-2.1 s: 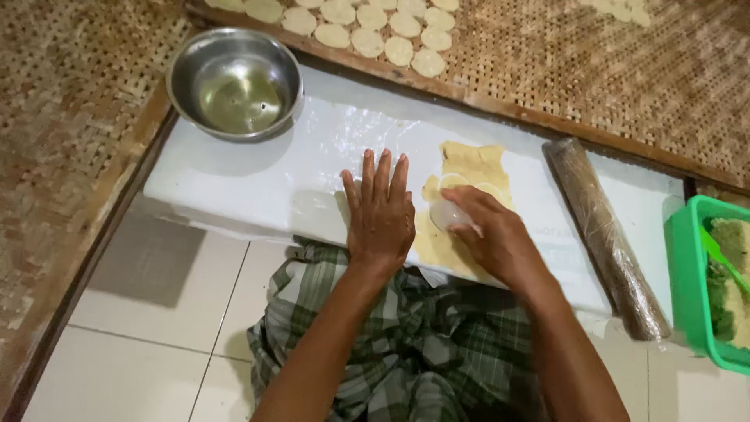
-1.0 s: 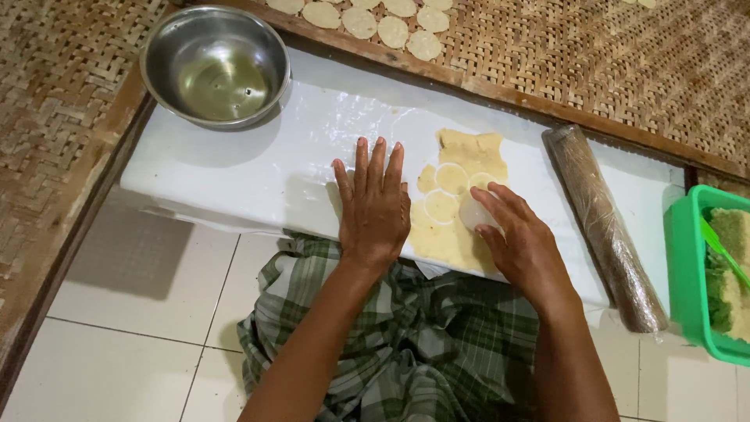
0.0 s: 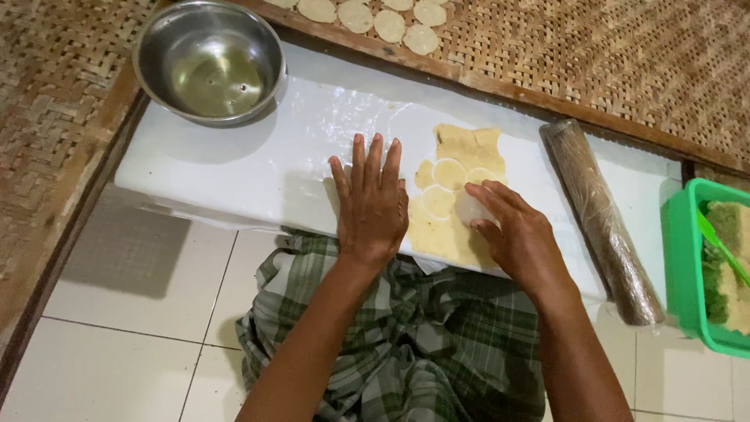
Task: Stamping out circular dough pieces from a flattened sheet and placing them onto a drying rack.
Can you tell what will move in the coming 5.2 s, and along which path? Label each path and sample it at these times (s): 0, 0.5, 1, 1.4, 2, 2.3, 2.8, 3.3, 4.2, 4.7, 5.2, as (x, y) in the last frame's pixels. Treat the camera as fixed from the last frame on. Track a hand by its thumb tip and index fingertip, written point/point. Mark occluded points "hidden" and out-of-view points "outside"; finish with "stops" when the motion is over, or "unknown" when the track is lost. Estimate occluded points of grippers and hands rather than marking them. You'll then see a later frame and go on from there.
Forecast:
small translucent plastic cup cutter: (472, 207) (473, 209) (505, 203) (590, 217) (472, 211) (471, 209) (471, 210) (442, 233) (436, 229) stops
right hand: (472, 225)/(468, 187) (476, 229)/(470, 190) (507, 221)/(511, 178) (585, 233)/(604, 196) (474, 227)/(471, 189) (473, 227)/(467, 188) (474, 226)/(469, 187) (446, 251)/(440, 207) (429, 249)/(421, 209) stops

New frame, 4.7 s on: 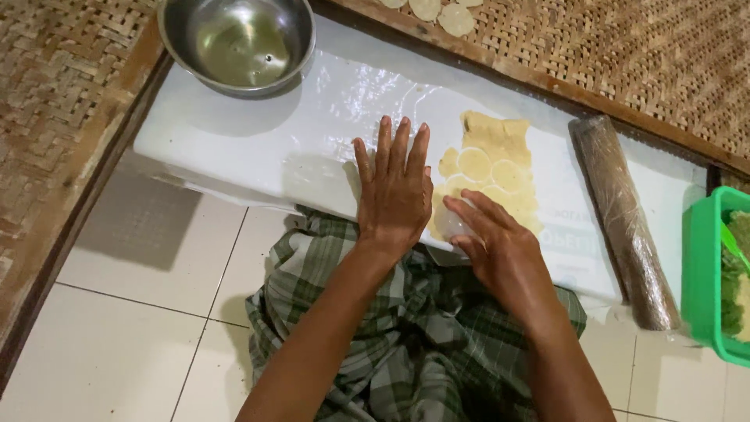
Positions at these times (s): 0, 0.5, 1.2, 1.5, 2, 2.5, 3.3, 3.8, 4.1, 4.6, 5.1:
small translucent plastic cup cutter: (458, 220) (456, 223) (460, 233) (461, 232) (553, 233) (457, 231) (456, 227) (463, 224) (578, 229) (498, 242) (490, 239)
left hand: (428, 175)/(422, 128) (427, 175)/(422, 128) (409, 195)/(428, 166) (412, 181)/(430, 144) (409, 178)/(424, 141) (412, 180)/(423, 138) (414, 182)/(424, 139) (408, 180)/(423, 140) (414, 178)/(423, 138) stops
right hand: (452, 243)/(448, 202) (450, 243)/(449, 198) (460, 254)/(449, 207) (456, 251)/(451, 204) (547, 253)/(563, 205) (457, 252)/(451, 205) (453, 247)/(443, 203) (468, 243)/(466, 196) (564, 246)/(588, 200) (492, 263)/(498, 215) (487, 260)/(487, 212)

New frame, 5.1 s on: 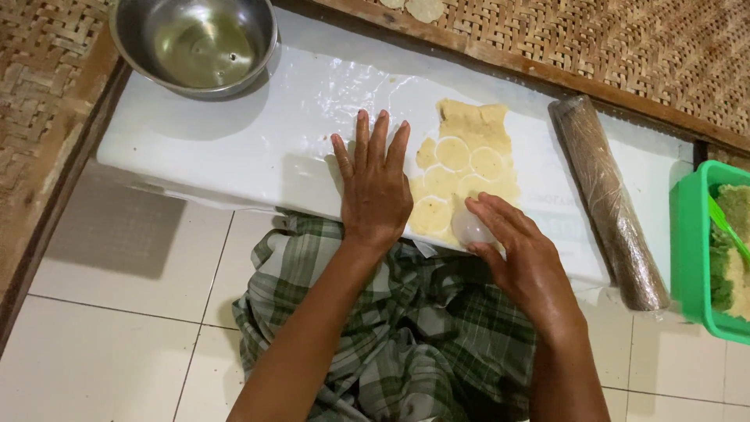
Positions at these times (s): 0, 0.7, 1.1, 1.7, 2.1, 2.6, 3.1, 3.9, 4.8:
small translucent plastic cup cutter: (473, 226) (473, 227) (472, 228) (494, 224) (577, 230) (484, 232) (474, 227) (487, 222) (513, 220)
right hand: (471, 247)/(468, 199) (472, 247)/(467, 200) (472, 247)/(466, 202) (495, 243)/(501, 197) (572, 251)/(597, 205) (479, 253)/(477, 203) (473, 247)/(469, 201) (486, 242)/(491, 196) (507, 242)/(511, 195)

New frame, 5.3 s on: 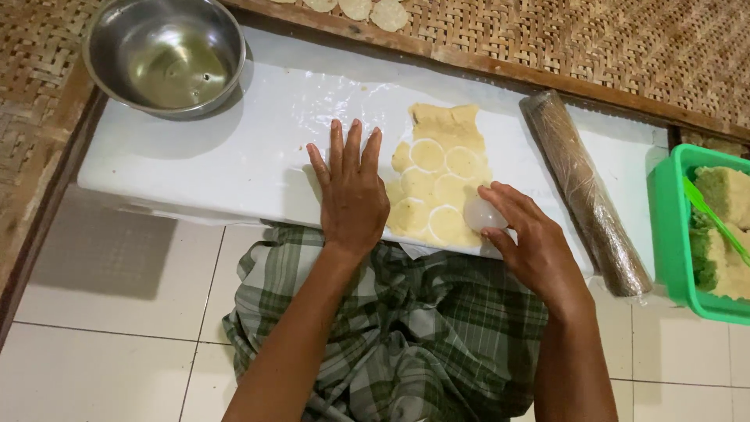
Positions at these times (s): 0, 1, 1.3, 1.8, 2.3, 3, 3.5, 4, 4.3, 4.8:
small translucent plastic cup cutter: (484, 213) (483, 211) (483, 213) (516, 204) (542, 193) (530, 200) stops
left hand: (368, 175)/(373, 131) (372, 176)/(375, 130) (368, 177)/(372, 132) (370, 177)/(374, 133) (367, 174)/(376, 133) (352, 173)/(370, 138) (372, 174)/(394, 141) (400, 169)/(395, 160) (400, 165)/(391, 163) (384, 194)/(377, 193)
right hand: (482, 234)/(481, 189) (483, 234)/(478, 193) (483, 235)/(478, 193) (516, 227)/(519, 185) (545, 210)/(553, 170) (555, 219)/(553, 175) (561, 222)/(560, 186) (550, 223)/(546, 186) (546, 223)/(544, 189) (538, 223)/(540, 191)

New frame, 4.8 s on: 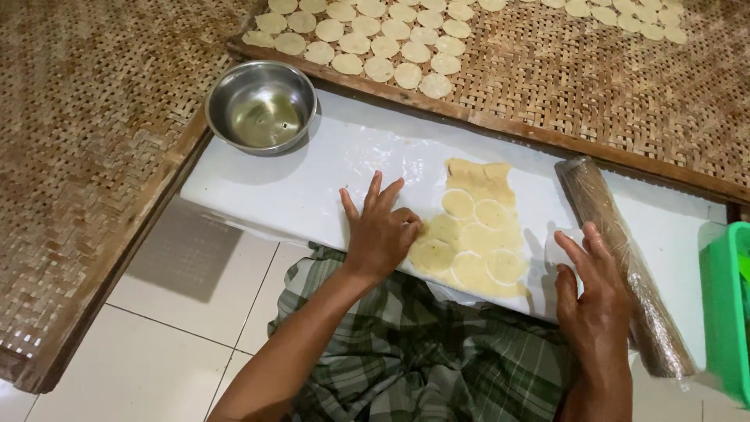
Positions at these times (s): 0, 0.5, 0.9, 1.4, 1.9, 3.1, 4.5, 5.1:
small clump of yellow dough scraps: hidden hidden hidden hidden hidden hidden (522, 280) (488, 277)
left hand: (417, 229)/(412, 228) (418, 235)/(420, 224) (403, 241)/(405, 235) (411, 266)/(398, 258) (411, 282)/(412, 270) (447, 301)/(465, 290) (400, 223)/(400, 189) (391, 209)/(395, 184)
right hand: (564, 268)/(562, 235) (560, 268)/(559, 236) (559, 269)/(558, 237) (558, 271)/(559, 240) (561, 272)/(560, 242) (560, 272)/(561, 240) (535, 291)/(526, 278) (484, 289)/(486, 272)

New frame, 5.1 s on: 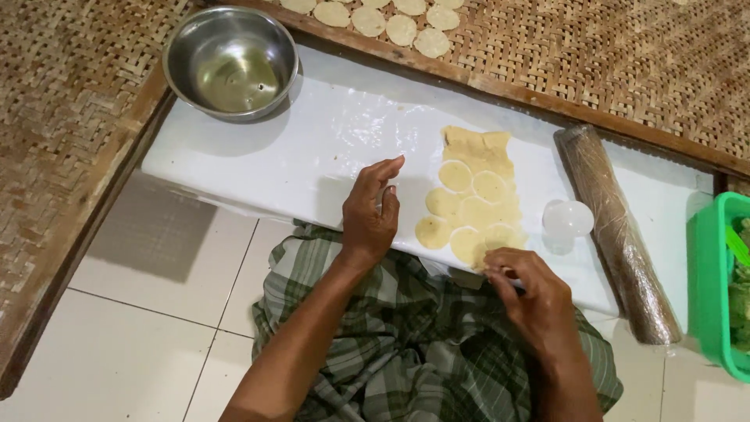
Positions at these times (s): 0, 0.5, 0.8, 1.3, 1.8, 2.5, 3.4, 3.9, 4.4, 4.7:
small clump of yellow dough scraps: (498, 264) (499, 261) (499, 262) (507, 267) (528, 269) (551, 168) (497, 144) stops
left hand: (391, 188)/(398, 159) (391, 193)/(403, 164) (393, 194)/(407, 165) (395, 194)/(411, 169) stops
right hand: (491, 275)/(494, 257) (507, 272)/(506, 258) (485, 272)/(506, 258) (504, 275)/(521, 263) (549, 280)/(544, 263) (564, 162)/(570, 147) (523, 141)/(506, 136) (503, 212)/(467, 195) (494, 208)/(473, 196) (501, 194)/(487, 187)

